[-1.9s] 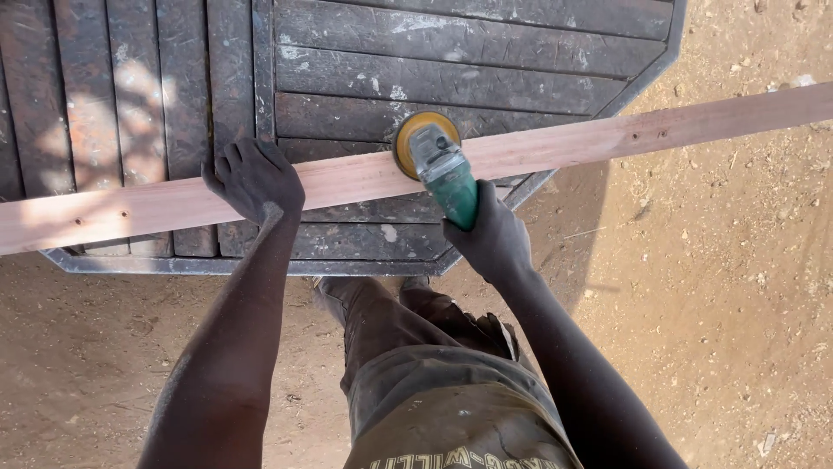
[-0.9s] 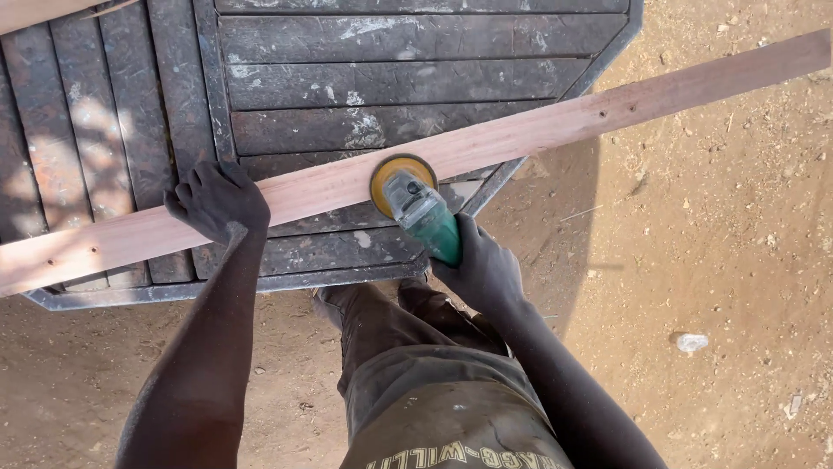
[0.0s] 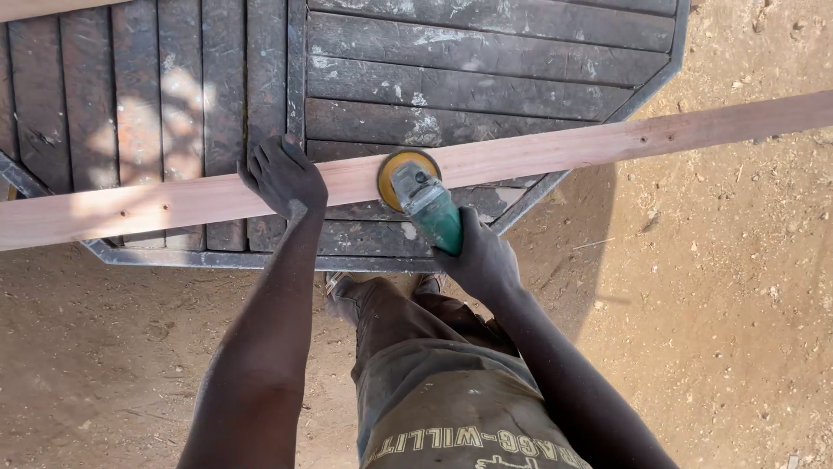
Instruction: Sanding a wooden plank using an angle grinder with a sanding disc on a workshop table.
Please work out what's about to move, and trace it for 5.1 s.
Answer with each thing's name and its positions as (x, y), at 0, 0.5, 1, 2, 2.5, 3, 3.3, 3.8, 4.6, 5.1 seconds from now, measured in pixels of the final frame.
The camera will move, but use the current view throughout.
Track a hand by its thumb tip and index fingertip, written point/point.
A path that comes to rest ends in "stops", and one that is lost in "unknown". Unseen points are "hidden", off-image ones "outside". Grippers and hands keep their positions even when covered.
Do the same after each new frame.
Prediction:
green angle grinder with yellow sanding disc: (427, 208) (554, 192) (305, 222) (336, 188) (362, 194) (320, 211) (471, 215) (182, 219) outside outside
long narrow pinkish wooden plank: (397, 175) (361, 183) (369, 184) (344, 187) (340, 188) (349, 194) (360, 195) (328, 198) (283, 198) (283, 198)
left hand: (286, 134)/(284, 147) (225, 221)/(158, 191) (226, 227)/(175, 206) (144, 236)/(92, 223) (122, 229)/(75, 213) (121, 230)/(71, 222) (128, 228)/(79, 224) (81, 224)/(70, 225) outside outside
right hand: (433, 254)/(460, 220) (521, 217)/(563, 221) (307, 270)/(342, 236) (322, 237)/(365, 219) (339, 240)/(384, 230) (314, 261)/(355, 238) (443, 243)/(489, 240) (175, 267)/(223, 246) outside outside

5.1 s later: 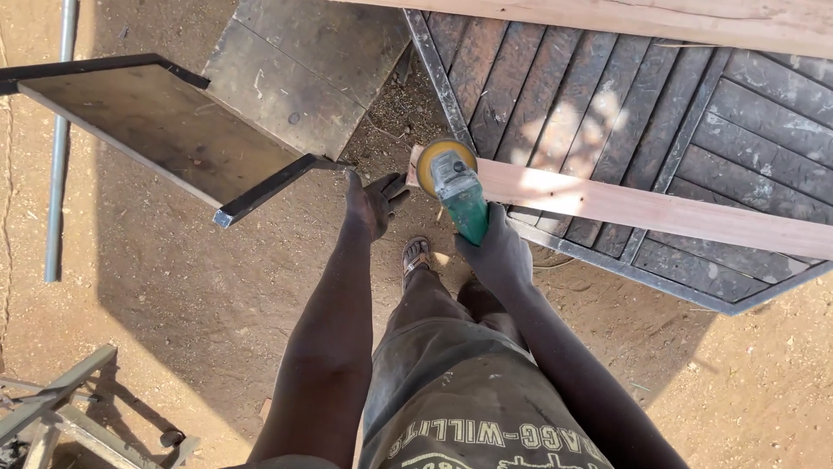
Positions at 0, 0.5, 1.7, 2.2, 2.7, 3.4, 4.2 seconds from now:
green angle grinder with yellow sanding disc: (459, 194) (455, 196) (640, 233) (815, 268) outside outside outside
long narrow pinkish wooden plank: (735, 227) (735, 227) (749, 227) (730, 221) (699, 215) (652, 198) (604, 189)
left hand: (347, 174)/(395, 172) (348, 174)/(398, 172) (395, 151)/(387, 172) (580, 197)/(565, 169) (637, 220)/(656, 185) (523, 196)/(535, 154) (773, 189)/(753, 183)
right hand: (459, 237)/(486, 213) (456, 242)/(484, 214) (618, 269)/(649, 263) (786, 292)/(811, 295) (812, 287)/(832, 287) outside outside

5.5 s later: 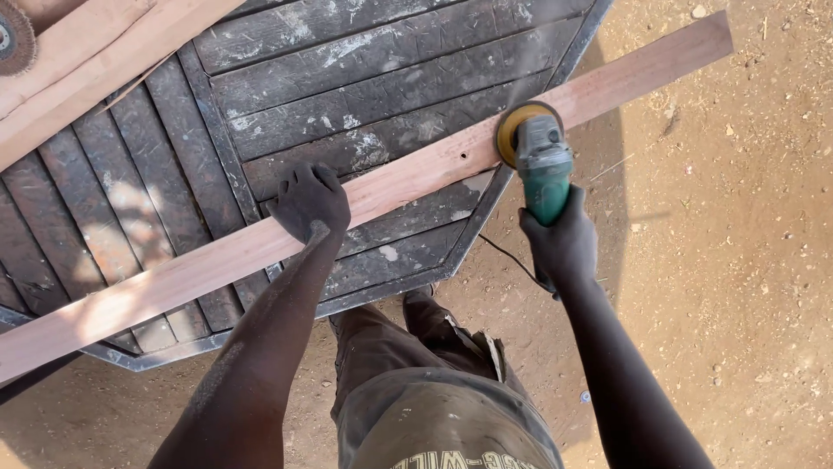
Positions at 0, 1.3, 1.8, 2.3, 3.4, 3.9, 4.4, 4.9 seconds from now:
green angle grinder with yellow sanding disc: (541, 165) (517, 176) (427, 213) (434, 202) (445, 154) (592, 102) (515, 149) (523, 144)
left hand: (319, 165)/(318, 182) (299, 154)/(297, 163) (292, 152)/(285, 154) (309, 156)/(301, 168) (319, 159)/(309, 172) stops
right hand: (521, 212)/(562, 197) (495, 221)/(537, 202) (426, 262)/(457, 226) (437, 252)/(466, 217) (453, 208)/(483, 170) (562, 144)/(606, 135) (512, 202)/(545, 173) (510, 192)/(549, 178)

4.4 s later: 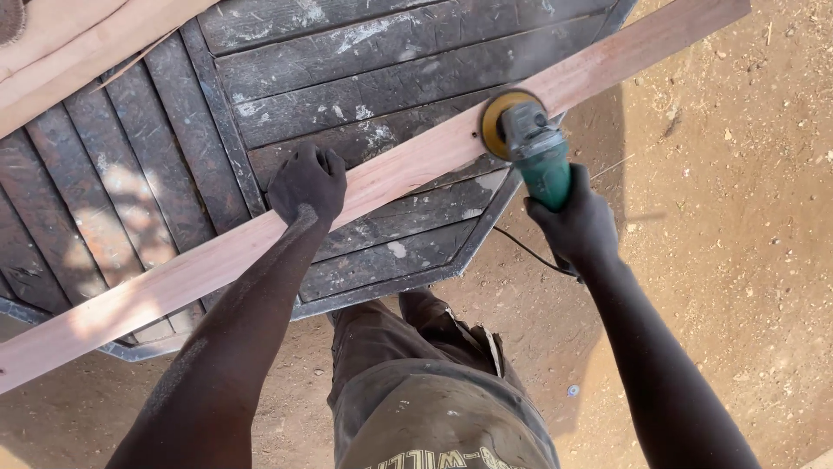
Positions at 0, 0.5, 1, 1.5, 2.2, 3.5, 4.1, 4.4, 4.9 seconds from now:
green angle grinder with yellow sanding disc: (536, 152) (545, 148) (558, 141) (474, 180) (585, 103) (523, 161) (488, 178) (536, 171) (470, 152)
long narrow pinkish wooden plank: (247, 246) (250, 246) (234, 256) (253, 246) (252, 246) (252, 246) (250, 246) (238, 255) (224, 259)
left hand: (329, 154)/(321, 168) (328, 154)/(319, 162) (325, 154)/(318, 165) (324, 153)/(317, 162) (323, 151)/(317, 161) (325, 154)/(315, 168) (324, 153)/(315, 170) (319, 153)/(312, 166) (307, 149)/(304, 157)
right hand: (531, 207)/(565, 179) (529, 197)/(568, 184) (543, 191)/(582, 173) (475, 232)/(506, 201) (557, 145)/(599, 147) (519, 210)/(554, 180) (483, 227)/(516, 198) (526, 219)/(563, 195) (462, 207)/(499, 181)

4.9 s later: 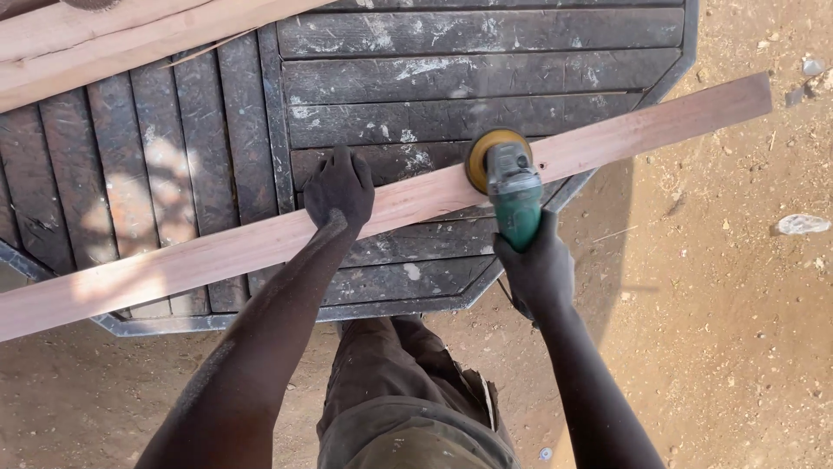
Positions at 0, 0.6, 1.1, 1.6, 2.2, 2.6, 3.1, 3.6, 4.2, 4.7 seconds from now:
green angle grinder with yellow sanding disc: (513, 190) (489, 222) (280, 263) (472, 228) (505, 198) (727, 161) (715, 163) (707, 206) (678, 218) (722, 221)
long narrow pinkish wooden plank: (254, 246) (236, 250) (251, 245) (262, 242) (247, 240) (312, 233) (287, 241) (178, 273) (208, 274) (213, 270)
left hand: (357, 158)/(351, 165) (152, 247)/(150, 248) (160, 256)/(159, 252) (178, 257)/(176, 250) (195, 227)/(184, 223) (547, 192)/(537, 133) (538, 184)/(545, 150) (449, 231)/(458, 191) stops
right hand: (496, 240)/(534, 222) (454, 256)/(500, 256) (286, 322)/(324, 280) (435, 257)/(488, 259) (501, 251)/(532, 226) (706, 205)/(738, 195) (698, 216)/(732, 198) (679, 249)/(715, 240) (660, 267)/(692, 248) (693, 260)/(724, 255)

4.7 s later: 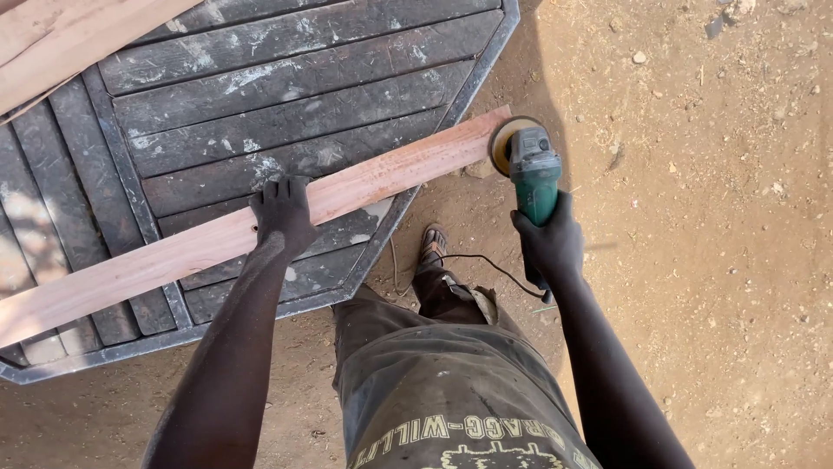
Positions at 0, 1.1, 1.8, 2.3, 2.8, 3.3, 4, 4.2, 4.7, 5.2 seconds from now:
green angle grinder with yellow sanding disc: (534, 172) (440, 181) (362, 235) (426, 212) (316, 249) (391, 210) (504, 148) (425, 165) (353, 195) (492, 151)
long narrow pinkish wooden plank: (33, 309) (25, 317) outside outside outside outside (26, 311) (14, 317) (13, 317) (34, 308)
left hand: (315, 230)/(303, 187) (329, 232)/(307, 187) (251, 188)/(263, 188) (235, 184)/(257, 190) (167, 172)/(206, 173) (248, 190)/(243, 196) (247, 199)/(242, 196) (235, 194)/(231, 192) (244, 191)/(227, 194) (249, 194)/(242, 198)
right hand: (512, 214)/(549, 203) (437, 229)/(469, 202) (351, 285)/(387, 262) (401, 249)/(444, 244) (318, 299)/(349, 266) (372, 256)/(414, 241) (474, 186)/(518, 183) (409, 212)/(450, 197) (359, 244)/(387, 211) (473, 194)/(512, 181)

